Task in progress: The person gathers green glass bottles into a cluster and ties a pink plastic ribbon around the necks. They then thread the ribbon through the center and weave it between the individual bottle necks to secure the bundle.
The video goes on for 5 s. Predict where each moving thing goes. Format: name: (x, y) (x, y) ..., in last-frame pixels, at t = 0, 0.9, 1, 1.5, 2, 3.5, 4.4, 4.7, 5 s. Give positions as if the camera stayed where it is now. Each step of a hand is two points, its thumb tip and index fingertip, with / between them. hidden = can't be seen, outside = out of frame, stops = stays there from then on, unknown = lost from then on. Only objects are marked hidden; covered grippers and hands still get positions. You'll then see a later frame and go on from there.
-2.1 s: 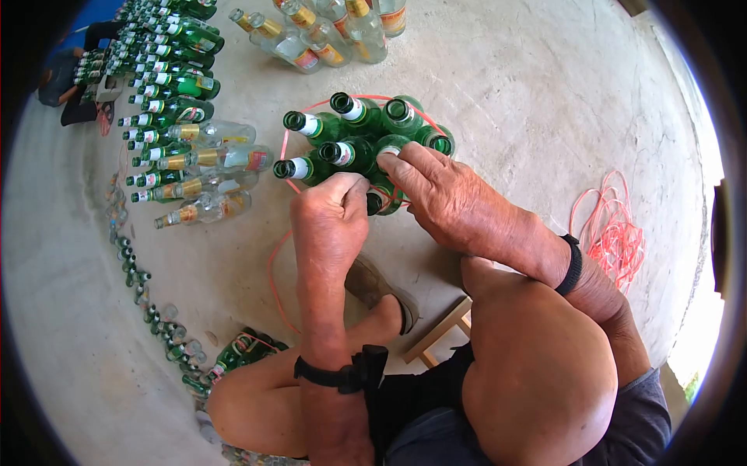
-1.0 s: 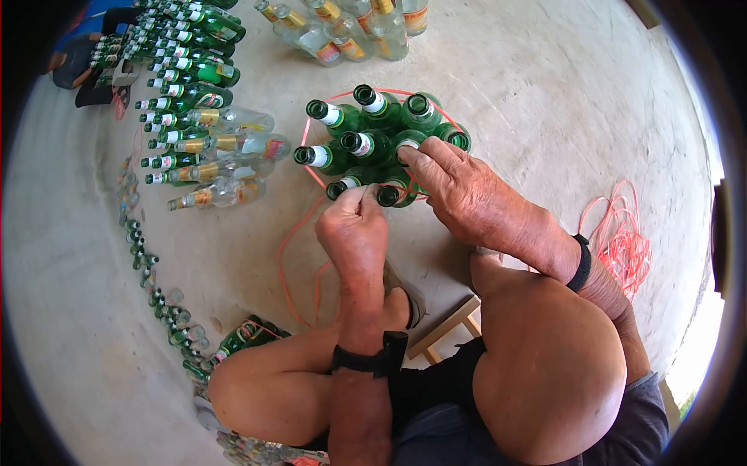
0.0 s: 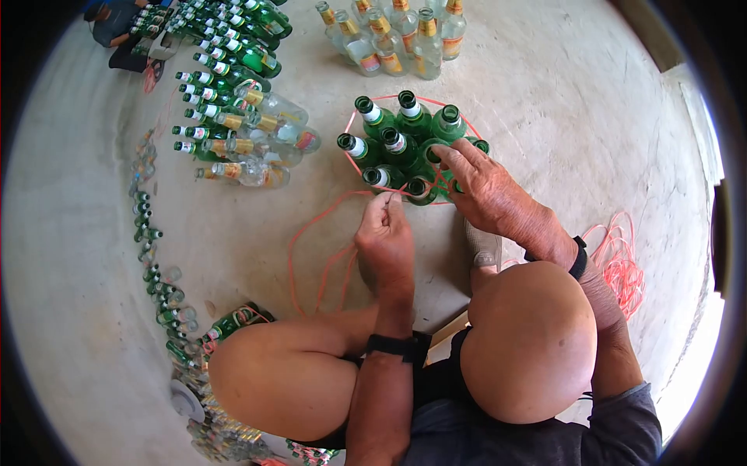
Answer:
pink plastic ribbon: (383, 192) (390, 191) (390, 190) (387, 188) (386, 186) (398, 181) (395, 184) (394, 189) (388, 191)
left hand: (394, 194)/(392, 192) (398, 197)/(399, 195) (399, 193)/(400, 192) (403, 182)/(407, 184) (403, 178)/(410, 189) (405, 185)/(406, 183) (398, 186)/(400, 186) (387, 196)/(388, 198) (379, 198)/(380, 199)
right hand: (459, 183)/(440, 147) (435, 176)/(421, 169) (423, 179)/(413, 179) (419, 185)/(413, 185) (410, 176)/(408, 167) (433, 143)/(440, 139) (440, 132)/(443, 127) (435, 137)/(434, 130) (441, 184)/(422, 141)

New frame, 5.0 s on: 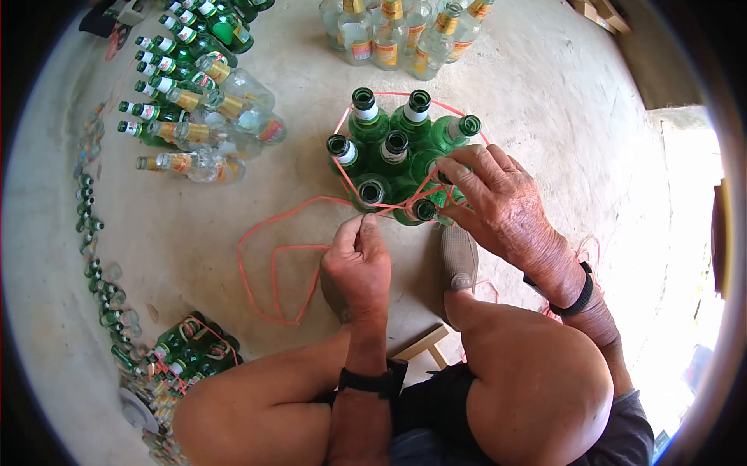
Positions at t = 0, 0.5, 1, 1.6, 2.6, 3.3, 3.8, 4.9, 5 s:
bundle of green glass bottles: (406, 155) (408, 157) (411, 156) (413, 152) (422, 153) (422, 148) (418, 148) (413, 151) (412, 152)
pink plastic ribbon: (379, 211) (378, 212) (378, 225) (414, 235) (411, 218) (404, 182) (396, 183) (384, 209) (385, 212)
left hand: (368, 218)/(367, 219) (365, 220)/(365, 221) (371, 235)/(369, 235) (410, 239)/(408, 239) (403, 221)/(400, 225) (387, 176)/(386, 175) (383, 179)/(383, 179) (387, 219)/(383, 214) (386, 220)/(382, 216)
right hand: (451, 213)/(444, 162) (460, 211)/(448, 164) (472, 206)/(448, 164) (489, 175)/(455, 148) (484, 208)/(465, 156) (442, 197)/(435, 193) (430, 191)/(430, 192) (422, 189)/(427, 193) (421, 190)/(425, 195)

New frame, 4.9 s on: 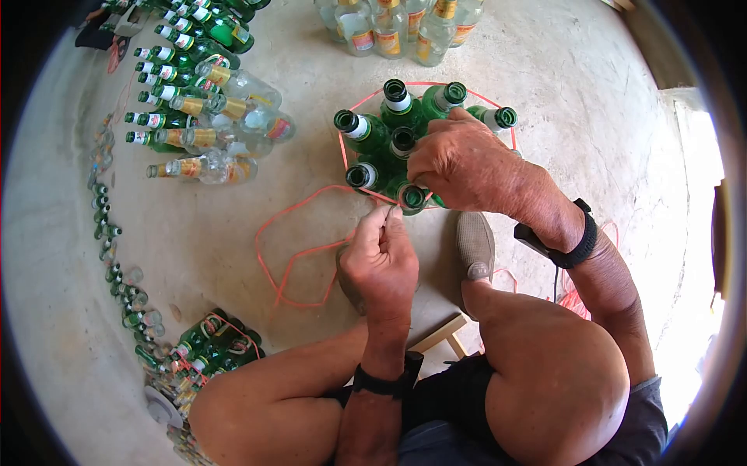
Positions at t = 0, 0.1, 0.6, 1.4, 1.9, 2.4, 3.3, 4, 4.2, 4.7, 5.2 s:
pink plastic ribbon: (392, 203) (393, 206) (395, 211) (394, 210) (382, 199) (377, 195) (376, 194) (378, 193) (381, 191) stops
left hand: (396, 212)/(391, 208) (394, 214)/(390, 211) (395, 220)/(393, 220) (394, 220)/(393, 218) (390, 199)/(389, 203) (387, 187)/(387, 204) (389, 186)/(383, 200) (394, 190)/(389, 198) (396, 190)/(394, 194) (385, 194)/(389, 202) (381, 192)/(389, 202)
right hand: (430, 181)/(435, 185) (428, 181)/(433, 187) (424, 172)/(433, 177) (432, 175)/(437, 178) (423, 192)/(405, 199) (416, 189)/(398, 193) (417, 186)/(409, 178) (427, 141)/(432, 142) (412, 119)/(415, 117) (409, 124)/(414, 116) (393, 124)/(395, 107)

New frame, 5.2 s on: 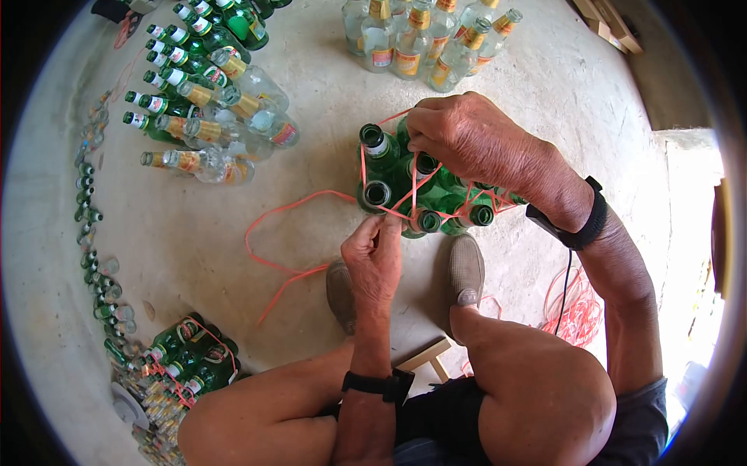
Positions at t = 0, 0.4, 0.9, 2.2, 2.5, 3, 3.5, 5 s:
bundle of green glass bottles: (437, 170) (437, 170) (437, 170) (439, 175) (441, 176) (443, 192) (443, 200) (437, 184)
pink plastic ribbon: (399, 213) (395, 219) (393, 225) (388, 227) (391, 232) (402, 259) (411, 278) (375, 220)
left hand: (393, 214)/(399, 225) (385, 230)/(389, 253) (385, 241)/(386, 263) (341, 251)/(355, 267) (344, 255)/(354, 272) (361, 289)/(370, 305) (372, 300)/(377, 320) (330, 187)/(339, 216)
right hand: (419, 149)/(423, 132) (425, 147)/(433, 144) (441, 157)/(438, 156) (424, 226)/(423, 171) (428, 228)/(424, 175) (447, 242)/(439, 206) (453, 253)/(441, 237) (425, 244)/(405, 202)

